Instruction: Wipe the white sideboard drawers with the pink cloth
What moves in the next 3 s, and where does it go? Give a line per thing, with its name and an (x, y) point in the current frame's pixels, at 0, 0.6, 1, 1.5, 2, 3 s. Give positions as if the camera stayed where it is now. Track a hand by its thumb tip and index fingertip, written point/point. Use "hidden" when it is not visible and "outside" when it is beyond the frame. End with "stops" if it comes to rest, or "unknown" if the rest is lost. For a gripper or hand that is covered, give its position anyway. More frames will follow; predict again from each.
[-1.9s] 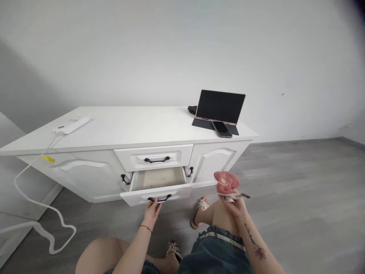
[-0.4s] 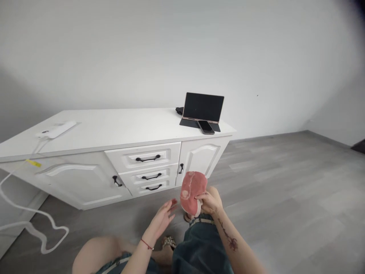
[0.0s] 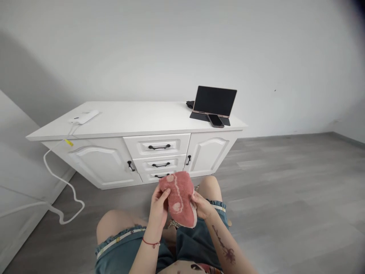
pink patterned cloth: (179, 198) (175, 199) (177, 198) (173, 204) (172, 208) (164, 202)
left hand: (170, 188)/(168, 184) (163, 192)/(161, 187) (167, 199)/(162, 197) (165, 195)/(162, 189) (162, 193)/(160, 192) (158, 200)/(155, 197)

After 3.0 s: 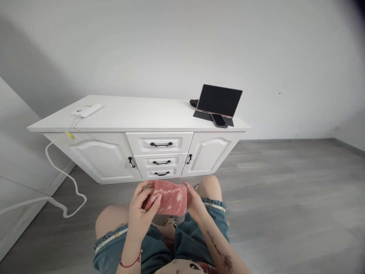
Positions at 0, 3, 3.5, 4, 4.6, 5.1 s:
pink patterned cloth: (167, 198) hidden (143, 162) (139, 165) (145, 149) (146, 140)
white drawer with black handle: (160, 143) (160, 172) stops
left hand: (161, 196)/(158, 193) (157, 178)/(154, 180) stops

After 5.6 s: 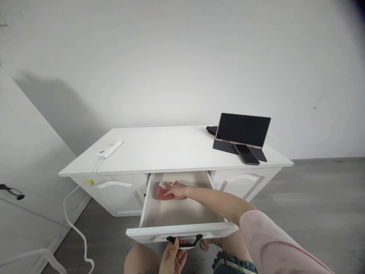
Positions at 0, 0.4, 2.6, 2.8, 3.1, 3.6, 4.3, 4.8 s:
pink patterned cloth: (167, 191) (179, 215) hidden (190, 196) (146, 198) (182, 192) (208, 200) (153, 205)
white drawer with black handle: (184, 234) (183, 233) (183, 230) (184, 221) (183, 205) stops
left hand: (179, 238)/(175, 243) (178, 240)/(175, 243) (179, 238)/(177, 240) (179, 229)/(176, 233) (175, 215)/(176, 215) unknown
right hand: (173, 199)/(163, 196) (188, 222)/(175, 222) unknown

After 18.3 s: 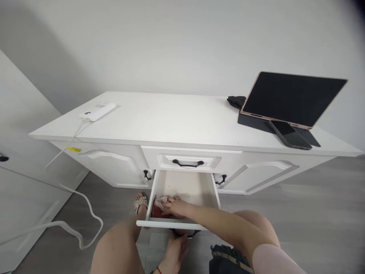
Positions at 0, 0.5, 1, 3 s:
pink patterned cloth: (162, 207) (169, 198) (175, 189) (216, 209)
white drawer with black handle: (182, 228) (184, 230) (184, 229) (184, 212)
left hand: (185, 235)/(181, 233) (186, 235)/(180, 229) (186, 234)/(180, 228) (187, 218)/(180, 217)

